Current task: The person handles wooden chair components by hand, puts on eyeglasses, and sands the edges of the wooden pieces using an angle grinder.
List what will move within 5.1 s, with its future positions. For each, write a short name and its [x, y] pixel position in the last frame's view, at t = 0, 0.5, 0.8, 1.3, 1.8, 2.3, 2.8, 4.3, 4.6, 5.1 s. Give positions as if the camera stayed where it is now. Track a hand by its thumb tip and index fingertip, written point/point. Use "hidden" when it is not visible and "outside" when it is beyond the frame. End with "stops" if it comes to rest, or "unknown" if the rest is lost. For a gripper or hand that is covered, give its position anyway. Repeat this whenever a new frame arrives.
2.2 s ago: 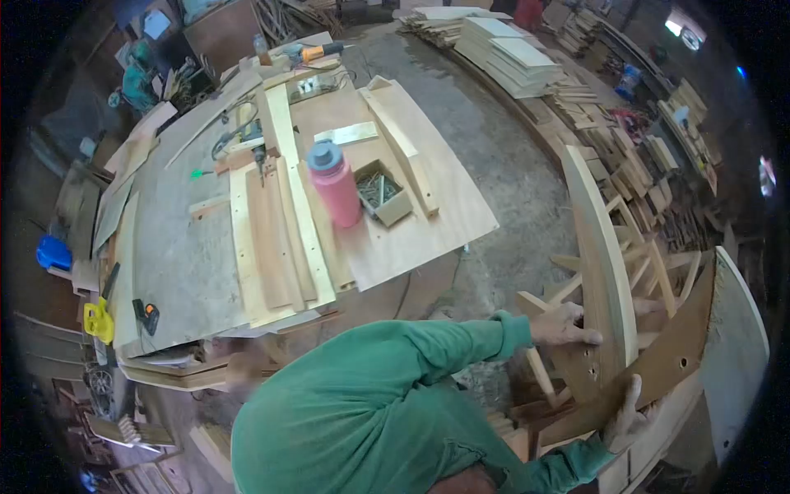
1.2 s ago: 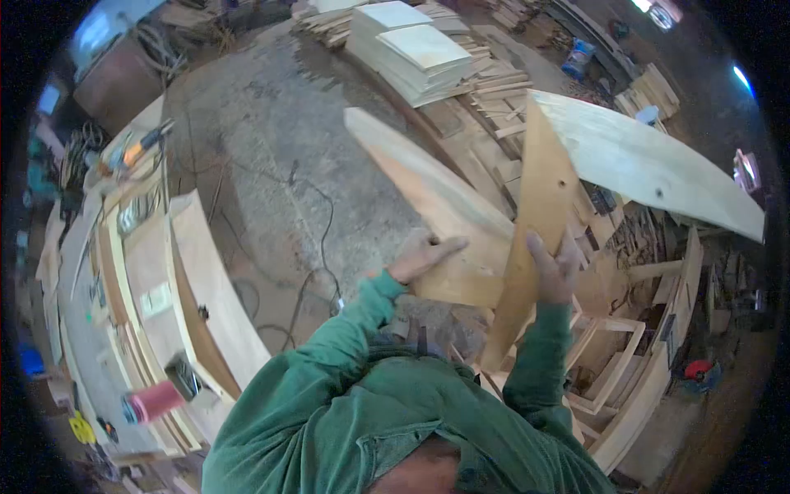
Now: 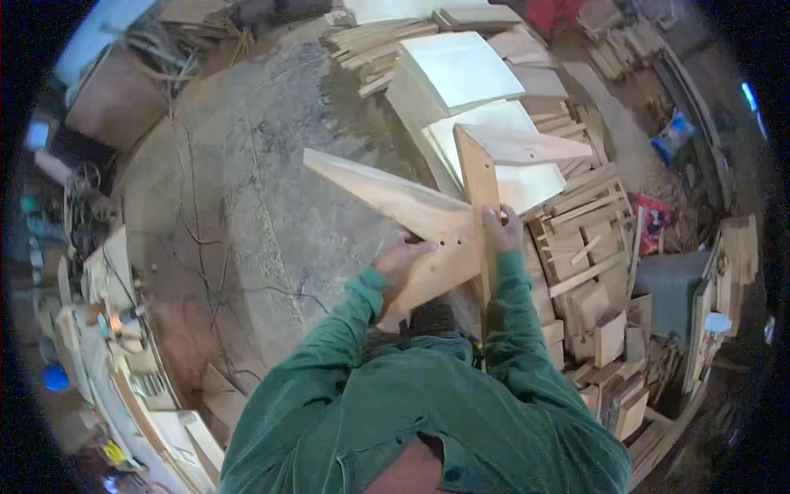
wooden chair side frame with tapered legs: [469, 232] [491, 161] [501, 156] [494, 153] stops
orange angle grinder: [115, 324] [115, 324] [115, 324] [115, 324] [117, 323] [129, 326] [215, 223] [545, 179] [549, 168] [543, 163]
left hand: [433, 246]/[433, 239] [467, 146]/[455, 143] [479, 137]/[471, 130] [369, 169]/[358, 158] [128, 300]/[123, 313] [132, 308]/[133, 311] [206, 253]/[211, 229] [548, 166]/[549, 169] [560, 164]/[555, 167] [557, 158]/[551, 159]
right hand: [484, 204]/[490, 201] [512, 157]/[513, 162] [519, 155]/[519, 161] [491, 171]/[492, 174] [376, 246]/[380, 246] [323, 275]/[331, 275] [227, 274]/[234, 256] [514, 179]/[525, 180] [529, 168]/[538, 171] [530, 167]/[535, 172]

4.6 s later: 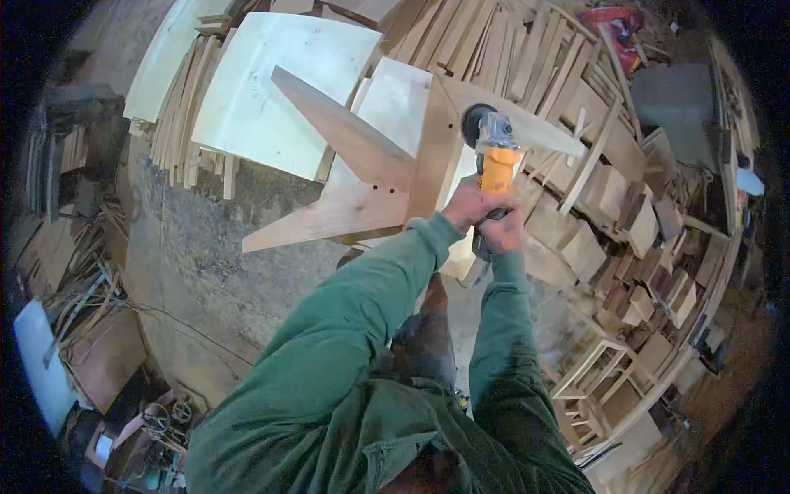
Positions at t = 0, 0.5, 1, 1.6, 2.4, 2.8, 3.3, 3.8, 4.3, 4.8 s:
orange angle grinder: [497, 168] [482, 139] [471, 136] [483, 123] [466, 115] [476, 124] [464, 110] [462, 110] [458, 116] [477, 119]
left hand: [518, 201]/[510, 191] [504, 161]/[494, 155] [491, 154]/[483, 150] [498, 145]/[491, 144] [491, 135]/[484, 135] [495, 142]/[484, 142] [486, 127]/[479, 127] [485, 132]/[478, 132] [483, 134]/[476, 133] [500, 141]/[490, 139]
right hand: [472, 213]/[485, 195] [470, 179]/[480, 174] [456, 170]/[469, 159] [467, 160]/[474, 148] [457, 153]/[473, 143] [460, 161]/[477, 153] [455, 148]/[469, 140] [450, 145]/[461, 137] [450, 153]/[467, 144] [464, 155]/[480, 148]

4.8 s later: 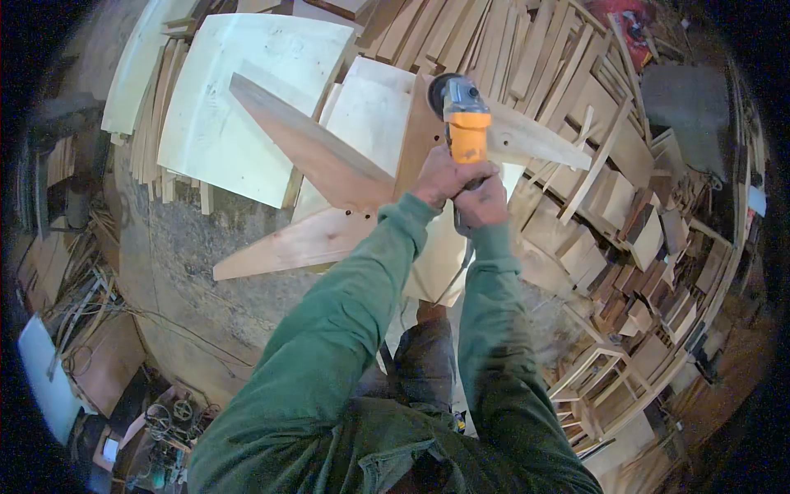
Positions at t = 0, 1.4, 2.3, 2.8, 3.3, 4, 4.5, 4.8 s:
orange angle grinder: [468, 135] [513, 156] [579, 186] [495, 137] [453, 125] [501, 185] [477, 167] [472, 159]
left hand: [494, 169]/[483, 163] [533, 192]/[522, 183] [592, 221]/[582, 208] [519, 171]/[510, 161] [478, 159]/[471, 152] [518, 221]/[511, 210] [498, 202]/[490, 195] [495, 191]/[488, 189]
right hand: [450, 183]/[470, 170] [489, 199]/[501, 186] [551, 217]/[555, 209] [474, 183]/[485, 171] [438, 179]/[459, 164] [477, 228]/[492, 215] [456, 212]/[469, 199] [454, 206]/[467, 191]

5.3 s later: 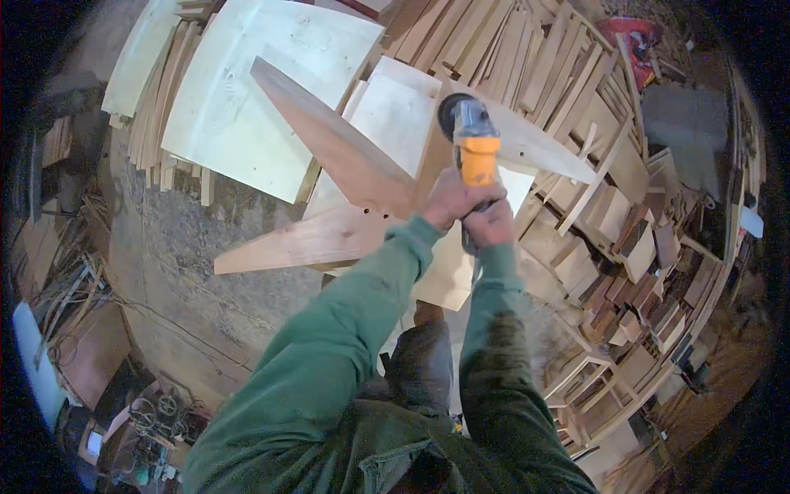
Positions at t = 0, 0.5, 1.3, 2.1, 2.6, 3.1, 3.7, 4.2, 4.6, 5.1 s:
orange angle grinder: [478, 158] [486, 130] [552, 174] [576, 192] [513, 149] [486, 138] [565, 180] [592, 212] [549, 195] [472, 172]
left hand: [501, 187]/[488, 182] [511, 164]/[500, 157] [568, 207]/[560, 201] [585, 226]/[579, 215] [532, 182]/[523, 174] [510, 172]/[502, 164] [579, 213]/[571, 203] [600, 242]/[591, 233] [560, 227]/[552, 218] [498, 206]/[491, 201]
right hand: [462, 199]/[473, 189] [463, 182]/[477, 169] [531, 212]/[537, 200] [551, 222]/[557, 214] [489, 193]/[499, 179] [471, 190]/[485, 175] [543, 217]/[549, 209] [561, 236]/[567, 226] [522, 229]/[529, 215] [460, 224]/[473, 207]

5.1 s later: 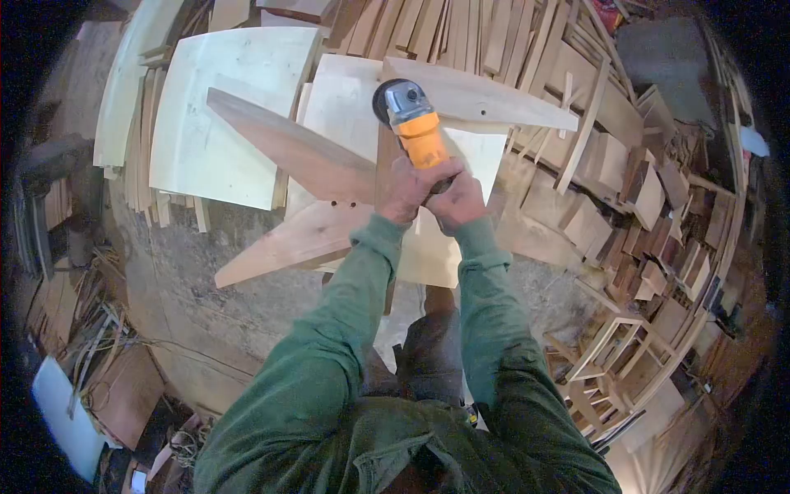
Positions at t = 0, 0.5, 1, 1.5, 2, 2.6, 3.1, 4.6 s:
orange angle grinder: [422, 137] [502, 150] [560, 158] [582, 156] [531, 133] [421, 90] [452, 146] [396, 220]
left hand: [457, 165]/[451, 162] [533, 184]/[523, 177] [582, 188]/[570, 181] [598, 187]/[586, 178] [555, 162]/[546, 154] [455, 114]/[447, 112] [480, 170]/[470, 167] [426, 246]/[422, 240]
right hand: [422, 192]/[436, 173] [490, 196]/[498, 185] [543, 196]/[546, 183] [561, 189]/[565, 183] [513, 178]/[521, 165] [418, 145]/[435, 131] [448, 195]/[459, 180] [402, 261]/[414, 238]

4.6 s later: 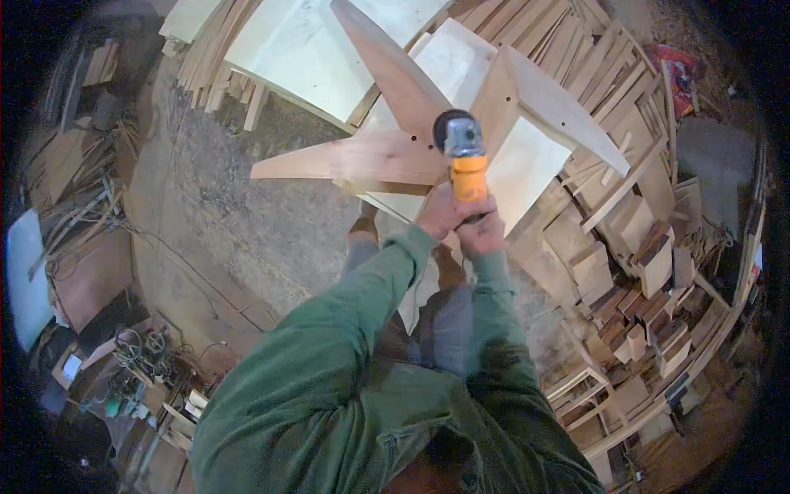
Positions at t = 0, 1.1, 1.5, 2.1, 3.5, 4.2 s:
orange angle grinder: [468, 175] [471, 191] [444, 128] [358, 28] [450, 187] [364, 42]
left hand: [492, 205]/[485, 201] [492, 217]/[485, 209] [465, 155]/[460, 152] [370, 39]/[372, 43] [463, 213]/[462, 205] [378, 54]/[379, 57]
right hand: [456, 215]/[473, 201] [458, 226]/[474, 212] [437, 180]/[450, 161] [358, 75]/[366, 61] [426, 228]/[446, 213] [359, 86]/[372, 73]

